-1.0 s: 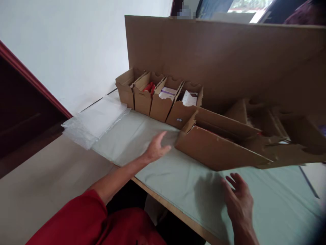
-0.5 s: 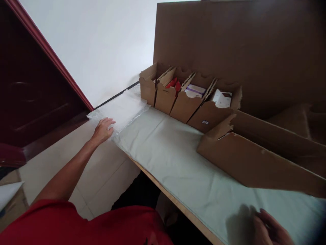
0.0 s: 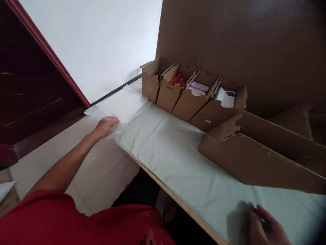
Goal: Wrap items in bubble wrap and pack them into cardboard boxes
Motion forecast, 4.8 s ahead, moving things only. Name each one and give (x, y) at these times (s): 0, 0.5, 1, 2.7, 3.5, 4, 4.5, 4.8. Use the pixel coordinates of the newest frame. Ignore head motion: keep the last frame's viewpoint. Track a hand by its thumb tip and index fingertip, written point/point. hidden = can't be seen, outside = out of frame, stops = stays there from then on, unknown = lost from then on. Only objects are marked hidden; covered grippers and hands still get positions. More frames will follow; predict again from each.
bubble wrap sheet: (122, 110) (127, 115) (193, 181) (245, 222) stops
bubble wrap sheet: hidden hidden (121, 113) (125, 108) (180, 168) (178, 166) (165, 155) (150, 142)
left hand: (117, 124)/(120, 123) (137, 117)/(140, 117) (215, 187)/(217, 184) (112, 99)/(114, 100) (166, 193)/(170, 193) (151, 177)/(161, 180) (140, 158)/(146, 158) (130, 141)/(135, 141)

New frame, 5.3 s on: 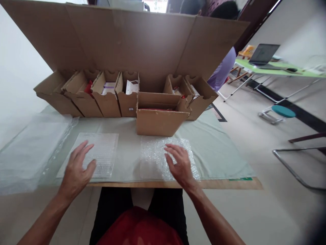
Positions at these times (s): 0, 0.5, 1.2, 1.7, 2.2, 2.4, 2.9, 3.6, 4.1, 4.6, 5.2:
bubble wrap sheet: (166, 158) (166, 158) (166, 158) (166, 158) (166, 158) (166, 158) (166, 158) (166, 158) (169, 161) (176, 165) (172, 158)
bubble wrap sheet: (94, 154) (94, 154) (94, 153) (86, 147) (55, 154) stops
left hand: (93, 159)/(94, 144) (142, 135)/(136, 120) (105, 151)/(103, 142) (67, 150)/(64, 156) (110, 157)/(112, 141) (155, 157)/(159, 147) (166, 156)/(168, 147) (144, 175)/(146, 164) (157, 183)/(160, 176) (153, 171)/(154, 172) (150, 158)/(148, 148)
right hand: (167, 152)/(163, 148) (182, 133)/(177, 134) (190, 149)/(188, 144) (187, 162)/(184, 159) (175, 162)/(169, 155) (162, 153)/(158, 144) (187, 154)/(185, 147) (188, 177)/(183, 169) (197, 179)/(189, 178) (204, 173)/(200, 175) (195, 165)/(194, 171)

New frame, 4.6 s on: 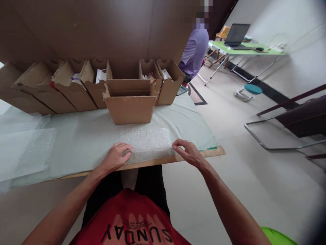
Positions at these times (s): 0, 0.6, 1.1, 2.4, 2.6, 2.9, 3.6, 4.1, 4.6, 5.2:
bubble wrap sheet: (148, 143) (146, 138) (145, 141) (147, 141) (146, 141) (139, 138) (133, 139) (135, 142) (135, 148) (130, 150)
left hand: (129, 152)/(132, 153) (126, 141)/(126, 134) (124, 142)/(123, 132) (144, 148)/(148, 145) (144, 149)/(149, 144) (144, 148)/(149, 144) (130, 142)/(130, 133) (126, 146)/(128, 137) (124, 142)/(126, 133) (118, 147)/(120, 138)
right hand: (173, 146)/(171, 148) (168, 141)/(168, 147) (166, 144)/(168, 144) (169, 145)/(173, 141) (168, 145)/(172, 141) (151, 140)/(155, 131) (139, 137)/(140, 131) (142, 136)/(145, 130) (144, 153)/(146, 145) (138, 151)/(140, 143)

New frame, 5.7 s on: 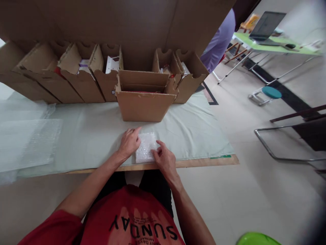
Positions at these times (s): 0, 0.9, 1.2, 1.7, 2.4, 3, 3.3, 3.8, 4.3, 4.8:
bubble wrap sheet: (146, 147) (145, 146) (145, 144) (145, 142) (146, 148) (186, 80) (184, 68) (158, 71) (143, 87) (142, 87)
left hand: (136, 137)/(141, 128) (140, 153)/(141, 152) (139, 143)/(138, 136) (138, 140)/(137, 133) (142, 143)/(142, 131) (135, 102)/(140, 99) (131, 119)/(139, 115) (132, 119)/(140, 114) (133, 117)/(140, 113) (133, 109)/(139, 105)
right hand: (154, 150)/(156, 142) (153, 156)/(149, 152) (151, 144)/(151, 145) (149, 142)/(149, 134) (148, 150)/(149, 142) (189, 88)/(192, 86) (190, 80)/(193, 76) (165, 77)/(165, 79) (151, 90)/(150, 92) (153, 86)/(151, 90)

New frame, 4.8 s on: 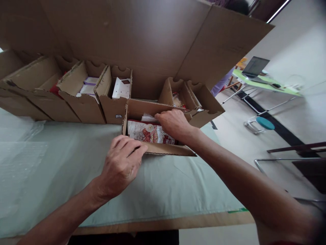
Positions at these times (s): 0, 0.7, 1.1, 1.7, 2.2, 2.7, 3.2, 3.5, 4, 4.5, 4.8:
cardboard bin with red snack packet: (157, 129) (156, 133) (154, 133) (151, 163) (154, 192) (142, 189) (147, 184) (146, 178) (152, 177) (157, 172) (157, 171)
bubble wrap sheet: (150, 118) (157, 122) (155, 120) (153, 143) (154, 168) (142, 165) (145, 161) (146, 156) (154, 156) (165, 162) (165, 163)
left hand: (138, 151)/(148, 148) (125, 144)/(112, 121) (139, 148)/(131, 126) (120, 176)/(122, 152) (107, 230)/(110, 177) outside/(106, 178) (103, 232)/(107, 173) (106, 225)/(110, 168) (116, 201)/(121, 167) (121, 158)/(135, 143) (123, 199)/(121, 175)
right hand: (162, 119)/(159, 121) (202, 131)/(197, 129) (167, 152)/(168, 136) (189, 190)/(170, 163) (202, 244)/(173, 187) outside/(172, 189) (198, 231)/(170, 177) (199, 230)/(172, 175) (191, 225)/(177, 183) (155, 240)/(179, 210) (171, 225)/(190, 197)

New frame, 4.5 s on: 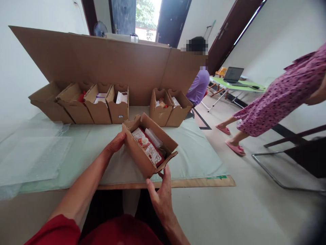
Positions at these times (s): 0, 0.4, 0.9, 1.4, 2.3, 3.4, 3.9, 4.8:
cardboard bin with red snack packet: (149, 145) (149, 145) (148, 131) (146, 113) (144, 103) stops
bubble wrap sheet: (153, 138) (154, 139) (154, 125) (150, 109) (150, 101) stops
cardboard bin with white carton: (120, 105) (120, 105) (120, 105) (120, 105) (120, 105) (130, 133) (146, 144) (160, 131)
left hand: (125, 133)/(134, 130) (128, 160)/(125, 151) unknown
right hand: (149, 181)/(163, 163) (159, 174)/(171, 159) (145, 154)/(155, 142) (146, 136)/(154, 125) (148, 133)/(147, 128) (151, 138)/(148, 138) (164, 164)/(164, 155) (163, 150)/(166, 147)

